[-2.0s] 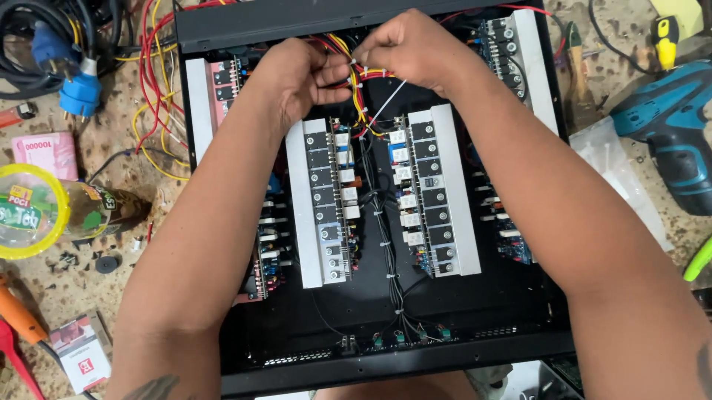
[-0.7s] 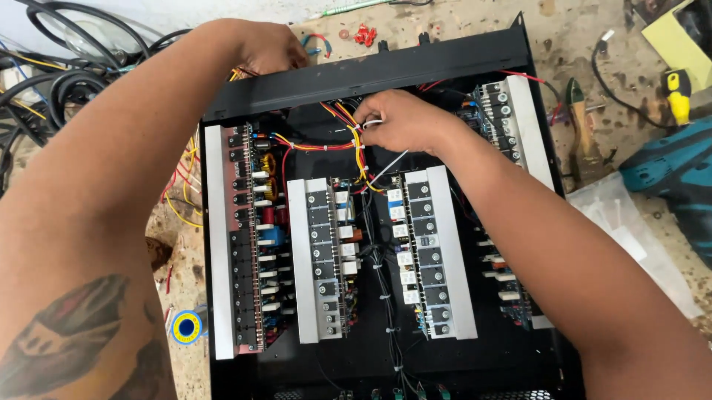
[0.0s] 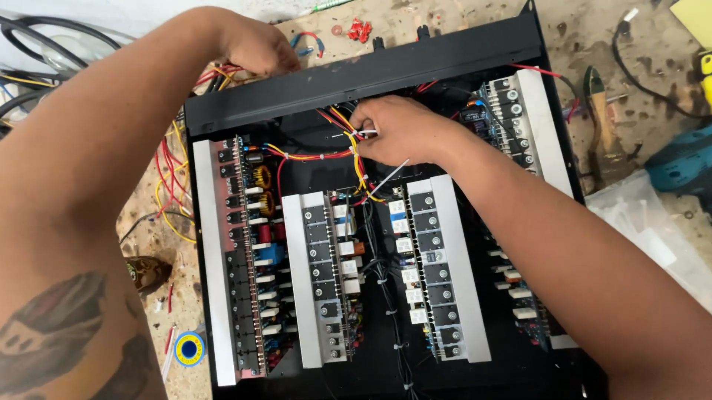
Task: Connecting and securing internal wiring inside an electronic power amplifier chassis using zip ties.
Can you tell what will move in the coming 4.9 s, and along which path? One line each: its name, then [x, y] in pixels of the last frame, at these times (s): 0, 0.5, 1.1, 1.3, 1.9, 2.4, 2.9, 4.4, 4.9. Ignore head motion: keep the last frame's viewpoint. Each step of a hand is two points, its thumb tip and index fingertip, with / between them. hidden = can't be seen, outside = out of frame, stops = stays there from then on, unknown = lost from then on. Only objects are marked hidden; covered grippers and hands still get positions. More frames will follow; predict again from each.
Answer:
white zip tie: [364, 132] [365, 132] [364, 131] [362, 126] [357, 119] [359, 117] [356, 118] [372, 132] [363, 137]
left hand: [286, 73]/[297, 73] [293, 71]/[301, 77] [309, 71]/[317, 70] [310, 69]/[319, 67] [293, 80]/[309, 75] [275, 36]/[292, 41] [311, 134]/[305, 165] [338, 104]/[330, 131] [340, 112]/[327, 130]
right hand: [356, 148]/[353, 127] [359, 146]/[353, 129] [352, 151]/[338, 126] [352, 151]/[332, 134] [343, 144]/[347, 108] [347, 145]/[347, 105] [345, 147]/[335, 114] [364, 154]/[351, 124] [367, 130]/[363, 116]

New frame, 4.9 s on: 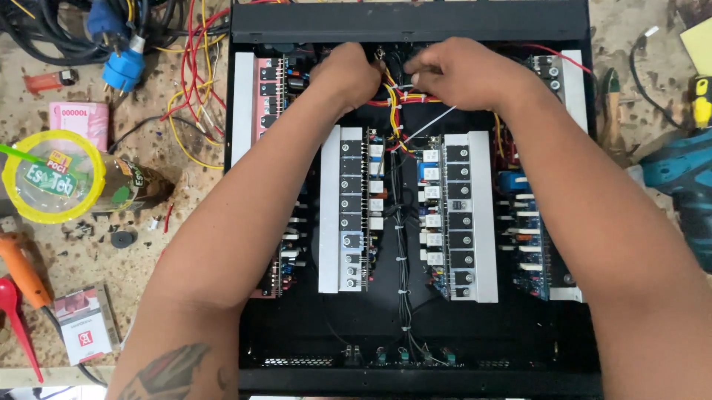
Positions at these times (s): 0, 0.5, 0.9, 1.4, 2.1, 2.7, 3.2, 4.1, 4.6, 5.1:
left hand: [382, 61]/[361, 79] [376, 65]/[363, 76] [388, 57]/[363, 76] [382, 59]/[362, 72] [363, 63]/[363, 59] [377, 60]/[362, 66] [372, 63]/[362, 66] [374, 84]/[363, 81] [376, 84]/[364, 87] [388, 93]/[364, 91]
right hand: [415, 78]/[407, 67] [413, 81]/[396, 69] [403, 89]/[387, 75] [406, 99]/[412, 96] [410, 70]/[408, 88] [423, 77]/[413, 70] [409, 82]/[396, 75] [399, 81]/[382, 77] [406, 93]/[373, 78] [425, 83]/[408, 79]

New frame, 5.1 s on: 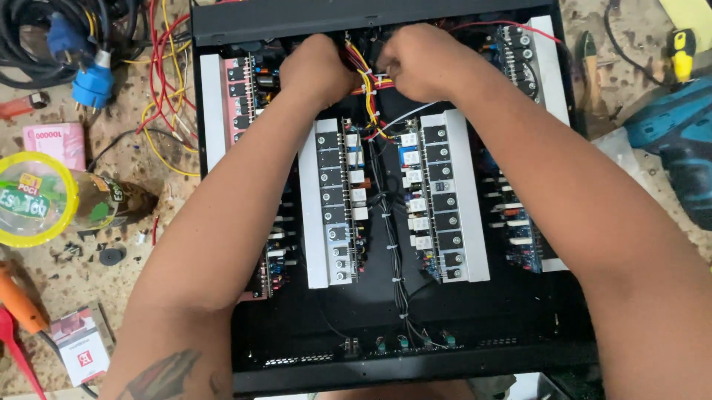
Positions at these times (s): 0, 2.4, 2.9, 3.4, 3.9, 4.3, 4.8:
green-handled cutters: hidden outside outside [570, 115] [410, 78] [409, 78] [404, 76]
white zip tie: hidden [343, 35] [357, 39] [373, 37] stops
left hand: [362, 82]/[337, 83] [359, 58]/[359, 66] [364, 45]/[360, 52] [375, 34]/[372, 39] stops

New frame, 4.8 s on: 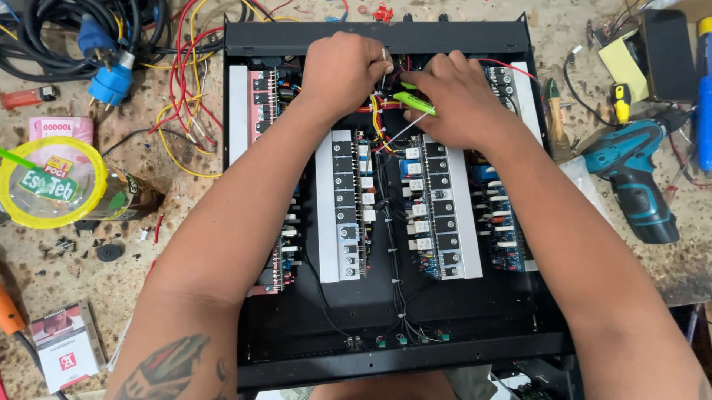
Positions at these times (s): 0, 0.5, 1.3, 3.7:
green-handled cutters: [412, 98] [409, 101] [462, 73] hidden
white zip tie: [384, 64] [385, 64] [371, 20] hidden
left hand: [387, 62]/[380, 71] [387, 62]/[380, 71] [372, 9]/[378, 26] [248, 333]/[255, 320]
right hand: [408, 116]/[403, 78] [403, 113]/[404, 84] [448, 76]/[445, 61] [563, 218]/[566, 203]

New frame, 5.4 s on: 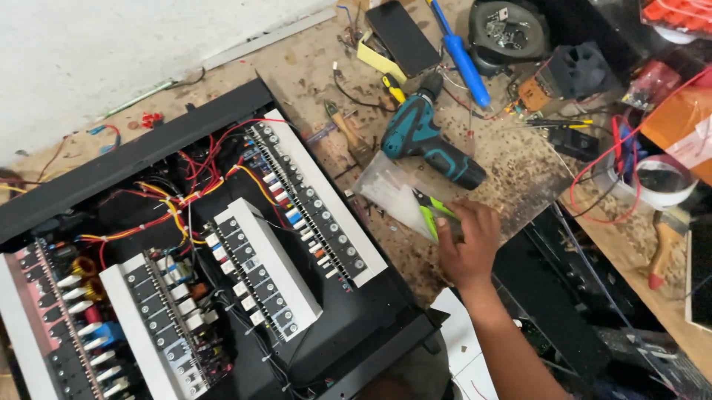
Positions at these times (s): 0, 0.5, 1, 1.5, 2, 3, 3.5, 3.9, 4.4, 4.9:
green-handled cutters: [434, 211] [434, 211] [426, 207] [429, 198] [519, 174] [517, 183] stops
right hand: [442, 214]/[445, 204] [448, 214]/[448, 204] [422, 223]/[437, 200] [436, 212]/[434, 195] [513, 189]/[519, 173] [457, 223]/[451, 218] [466, 220]/[462, 222] [457, 227]/[459, 235] [455, 227]/[456, 231] [489, 230]/[486, 232]

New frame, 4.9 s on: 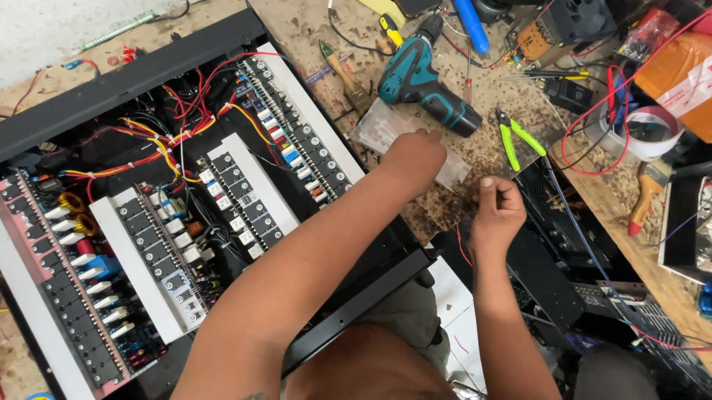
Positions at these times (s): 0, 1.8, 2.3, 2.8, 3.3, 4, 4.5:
white zip tie: hidden hidden [161, 112] [172, 118] [182, 125] [182, 126] [172, 128]
left hand: [424, 159]/[424, 164] [386, 103]/[408, 81] [128, 148]/[129, 141] [120, 136]/[117, 138] [118, 132]/[127, 140] [121, 122]/[133, 125] [121, 126]/[131, 131]
right hand: [485, 182]/[482, 184] [493, 96]/[480, 90] [182, 105]/[188, 116] [169, 130]/[165, 120] [160, 125]/[152, 120] [164, 127]/[152, 125] [159, 121]/[159, 126]

